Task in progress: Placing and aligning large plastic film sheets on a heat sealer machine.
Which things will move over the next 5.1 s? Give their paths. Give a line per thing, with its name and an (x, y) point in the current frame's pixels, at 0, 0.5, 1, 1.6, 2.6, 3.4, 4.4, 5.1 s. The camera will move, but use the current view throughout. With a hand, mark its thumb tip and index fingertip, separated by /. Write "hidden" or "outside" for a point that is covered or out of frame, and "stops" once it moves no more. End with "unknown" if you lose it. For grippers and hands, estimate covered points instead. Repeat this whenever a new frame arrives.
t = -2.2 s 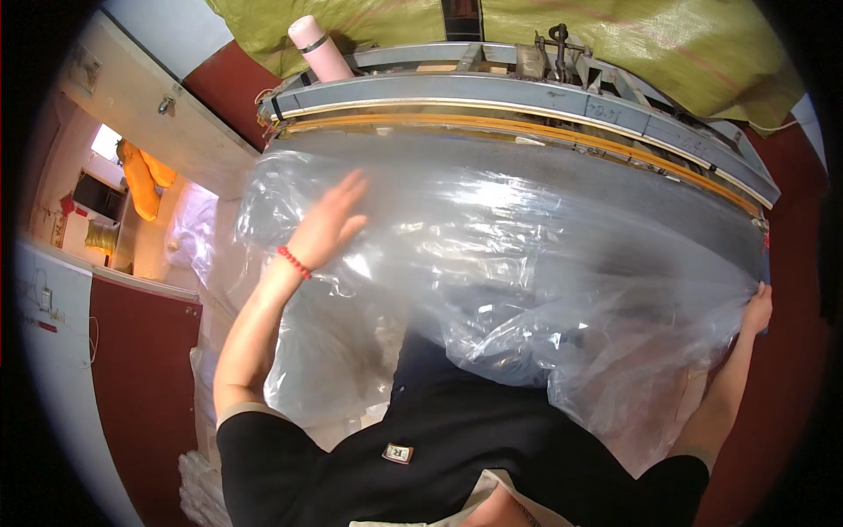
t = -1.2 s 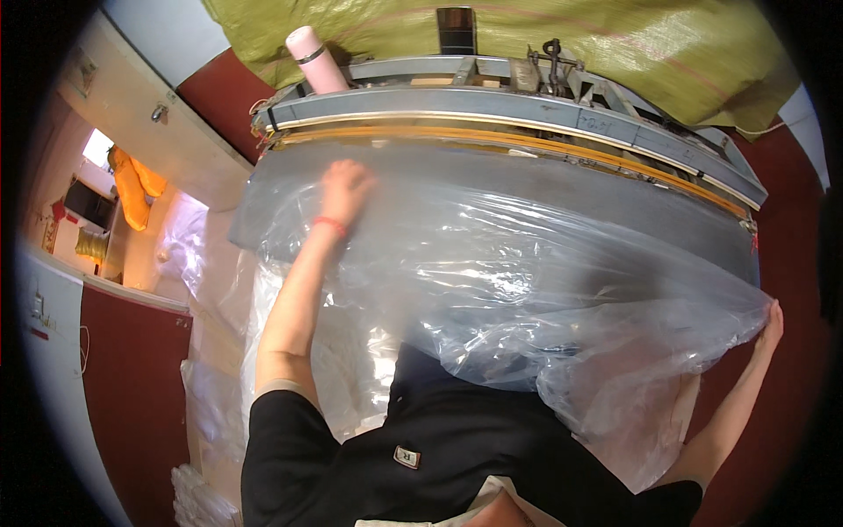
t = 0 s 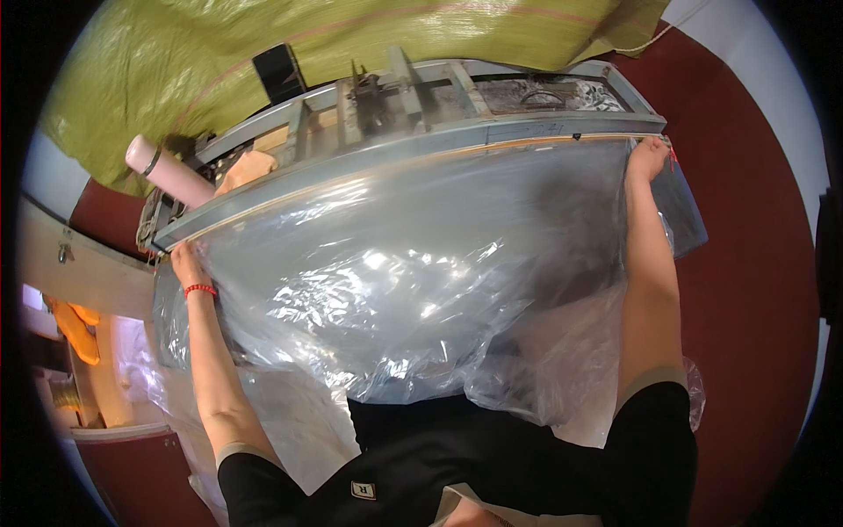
clear plastic film sheet: (415, 277) (383, 289) (414, 335) (408, 343) (435, 275) (438, 273) (407, 316) (597, 326)
left hand: (184, 242)/(189, 241) (169, 310)/(163, 311) (242, 326)/(222, 306) (240, 309)/(238, 307) (201, 224)/(205, 229) (199, 227)/(199, 228) (184, 287)/(177, 276) (511, 363)/(519, 342)
right hand: (649, 139)/(651, 140) (462, 190)/(468, 189) (661, 198)/(665, 202) (665, 199)/(668, 203) (636, 144)/(635, 145) (641, 135)/(640, 136) (696, 278)/(702, 285) (632, 347)/(638, 368)

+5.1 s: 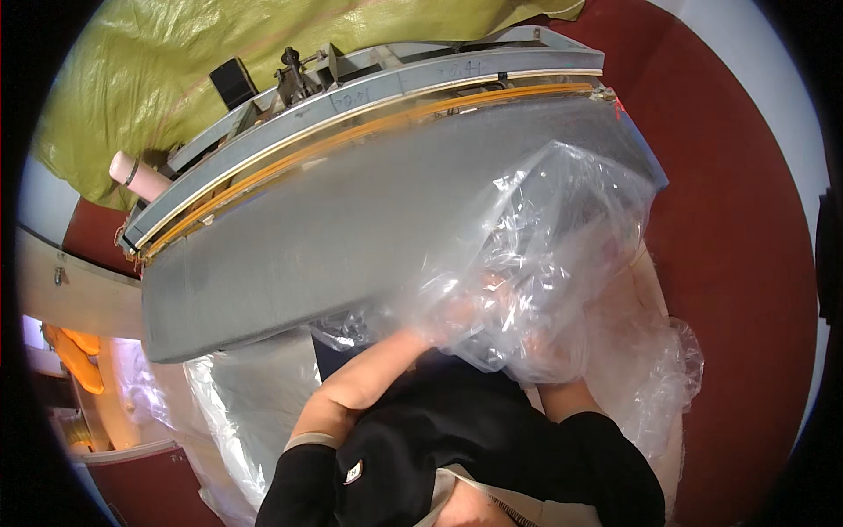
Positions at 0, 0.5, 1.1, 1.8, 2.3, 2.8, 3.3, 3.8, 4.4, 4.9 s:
clear plastic film sheet: (540, 270) (625, 368) (561, 328) stops
clear plastic film sheet: hidden hidden (280, 417) (263, 414) (244, 417) (258, 404) (262, 393) (212, 434) (367, 362) (274, 308)
left hand: (468, 326)/(474, 304) (318, 321)/(311, 318) (247, 384)/(232, 376) (241, 436)/(237, 432) (251, 455)/(248, 454) (251, 443)/(239, 434) (214, 393)/(215, 390) (202, 419)/(198, 413) (286, 375)/(284, 362) (74, 287)/(75, 291)
right hand: (585, 288)/(601, 313) (710, 420)/(710, 418) (595, 262)/(595, 256) (298, 354)/(288, 349) (232, 375)/(223, 355) (279, 329)/(274, 320) (327, 335)/(325, 329) (273, 390)/(239, 369) (631, 211)/(630, 210) (627, 180)/(621, 179)

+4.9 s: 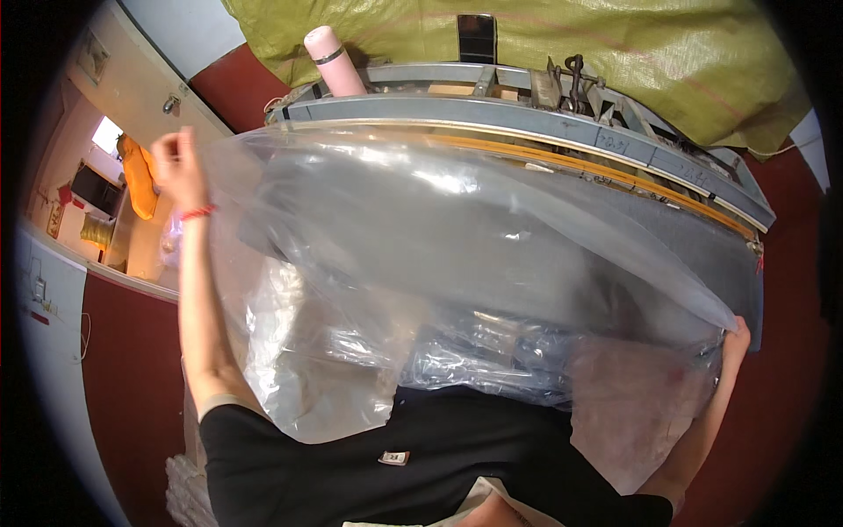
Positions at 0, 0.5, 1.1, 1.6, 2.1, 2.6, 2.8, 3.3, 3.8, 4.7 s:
clear plastic film sheet: (454, 290) (516, 311) (533, 299) (507, 292) (383, 297) (364, 314) (365, 314) (310, 361) (389, 345) (565, 305)
left hand: (186, 130)/(184, 134) (301, 178)/(285, 169) (284, 189)/(279, 171) (266, 173)/(258, 162) (246, 290)/(230, 277) (262, 460)/(261, 463) (259, 482)/(260, 482) (229, 338)/(236, 335) (238, 149)/(244, 140) (329, 180)/(331, 173)
right hand: (733, 323)/(730, 320) (767, 299)/(767, 295) (719, 305)/(734, 296) (703, 288)/(726, 272) (719, 253)/(726, 241) (693, 190)/(704, 168) (695, 191)/(704, 171) (461, 259)/(447, 237) (595, 371)/(597, 358) (723, 298)/(731, 299)

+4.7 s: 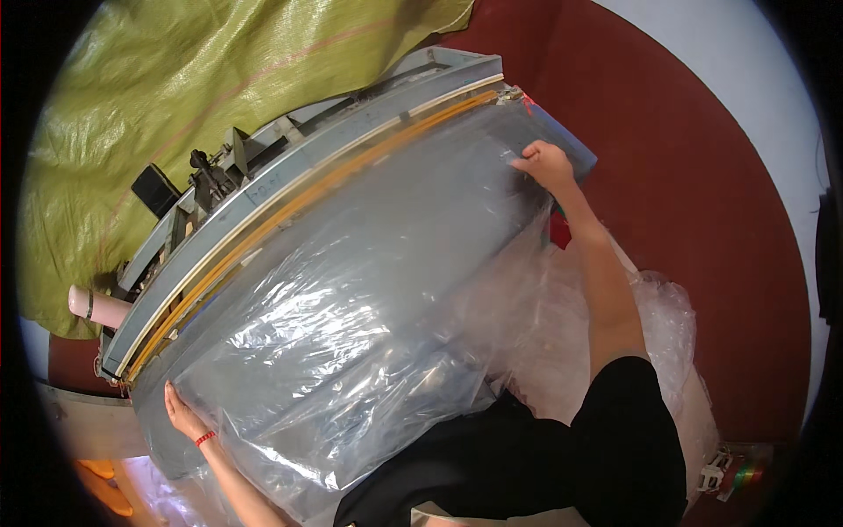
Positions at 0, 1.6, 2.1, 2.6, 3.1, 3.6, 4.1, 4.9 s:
clear plastic film sheet: (369, 329) (318, 380) (341, 362) (332, 323) (326, 322) (312, 359) (286, 438) (313, 406)
left hand: (169, 387)/(168, 379) (168, 394)/(166, 398) (169, 373)/(167, 372) (140, 371)/(144, 373) (139, 369)/(140, 367) (153, 387)/(153, 386) (176, 446)/(171, 440) (115, 450)/(107, 447)
right hand: (519, 167)/(529, 159) (532, 109)/(535, 117) (601, 114)/(596, 117) (485, 94)/(490, 101) (508, 89)/(507, 93) (539, 104)/(543, 103) (186, 378)/(167, 350) (600, 123)/(604, 130)

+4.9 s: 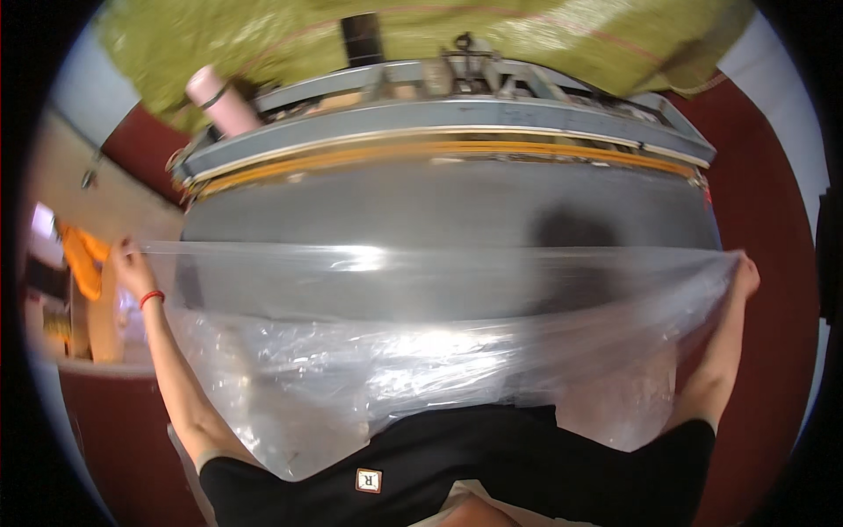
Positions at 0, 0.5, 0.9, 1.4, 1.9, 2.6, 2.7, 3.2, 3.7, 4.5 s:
clear plastic film sheet: (441, 336) (502, 313) (526, 324) (574, 321) (468, 342) (439, 332) (439, 330) (448, 326) (477, 272) (465, 278)
left hand: (133, 245)/(126, 238) (180, 222)/(167, 224) (593, 245)/(593, 244) (686, 257)/(679, 249) (176, 322)/(182, 319) (285, 268)/(263, 237) (281, 253)/(253, 224) (276, 237)/(269, 234) (221, 187)/(222, 194) (228, 194)/(229, 191)
right hand: (743, 252)/(741, 259) (715, 236)/(718, 240) (717, 240)/(719, 245) (717, 234)/(715, 237) (716, 231)/(721, 234) (718, 230)/(721, 235) (718, 231)/(721, 235) (744, 246)/(741, 242) (685, 169)/(685, 174) (702, 186)/(703, 187)

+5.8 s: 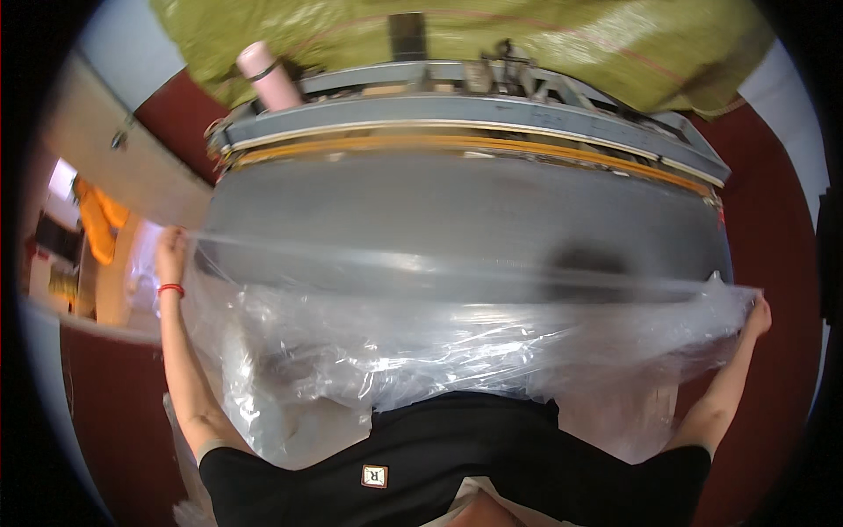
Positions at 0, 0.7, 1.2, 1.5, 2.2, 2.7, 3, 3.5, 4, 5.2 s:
clear plastic film sheet: (461, 336) (542, 305) (557, 315) (588, 315) (483, 322) (482, 312) (479, 310) (493, 274) (497, 258) (456, 334)
left hand: (178, 238)/(178, 232) (236, 189)/(214, 186) (684, 311)/(686, 281) (595, 270)/(619, 254) (326, 272)/(314, 249) (371, 211)/(368, 189) (353, 197)/(346, 191) (267, 164)/(270, 171) (260, 161)/(264, 166) (417, 215)/(407, 215)
right hand: (759, 293)/(757, 295) (725, 258)/(728, 264) (724, 256)/(725, 258) (729, 258)/(728, 261) (726, 254)/(729, 258) (737, 261)/(733, 263) (747, 270)/(741, 268) (692, 190)/(690, 194) (693, 183)/(694, 189) (440, 221)/(439, 200)

